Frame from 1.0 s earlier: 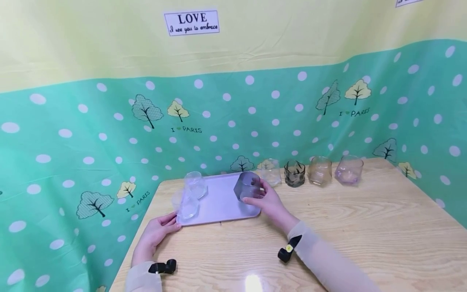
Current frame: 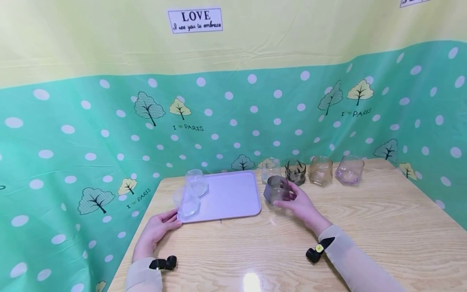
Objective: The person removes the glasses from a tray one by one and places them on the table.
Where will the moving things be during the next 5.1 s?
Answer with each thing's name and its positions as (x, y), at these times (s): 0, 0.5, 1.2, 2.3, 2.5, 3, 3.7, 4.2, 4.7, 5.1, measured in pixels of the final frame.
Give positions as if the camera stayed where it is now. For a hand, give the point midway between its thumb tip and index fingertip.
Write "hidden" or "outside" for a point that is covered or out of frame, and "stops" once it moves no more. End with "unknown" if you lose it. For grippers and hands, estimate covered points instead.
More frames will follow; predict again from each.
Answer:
right hand: (278, 193) (278, 193) (279, 193) (278, 193) (278, 193) (279, 191) (276, 182) (246, 192) (214, 202) (201, 200)

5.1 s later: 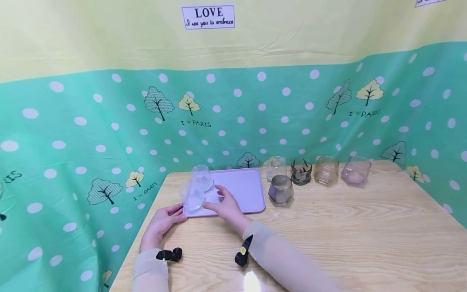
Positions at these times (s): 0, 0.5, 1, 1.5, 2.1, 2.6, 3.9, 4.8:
clear faceted glass: (193, 197) (193, 197) (193, 195) (193, 195) (193, 197) (192, 197) (195, 198) (204, 195)
right hand: (206, 195) (196, 194) (191, 197) (193, 197) (193, 200) (192, 200) (193, 201) (203, 196)

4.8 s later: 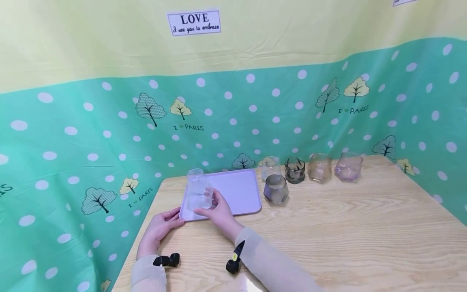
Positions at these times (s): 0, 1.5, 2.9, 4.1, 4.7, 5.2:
clear faceted glass: (200, 199) (259, 212) (307, 188) stops
right hand: (198, 200) (259, 213) (309, 188) stops

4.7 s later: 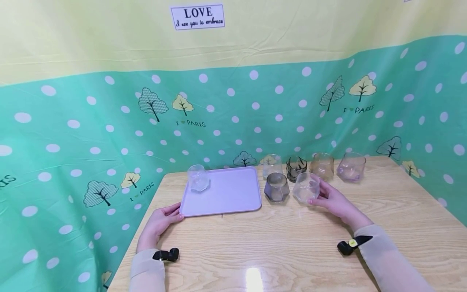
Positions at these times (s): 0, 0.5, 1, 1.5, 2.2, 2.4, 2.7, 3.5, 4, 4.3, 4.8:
right hand: (309, 188) (311, 189) (311, 172) (277, 177) (220, 194) (214, 192) (209, 187) (201, 182) stops

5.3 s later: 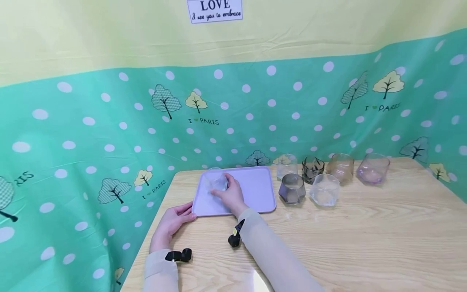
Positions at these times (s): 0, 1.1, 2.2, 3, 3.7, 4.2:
clear faceted glass: (215, 182) (227, 182) (262, 199) (305, 205) (355, 176) (370, 180)
right hand: (215, 183) (226, 184) (263, 201) (307, 208) (357, 178) (374, 184)

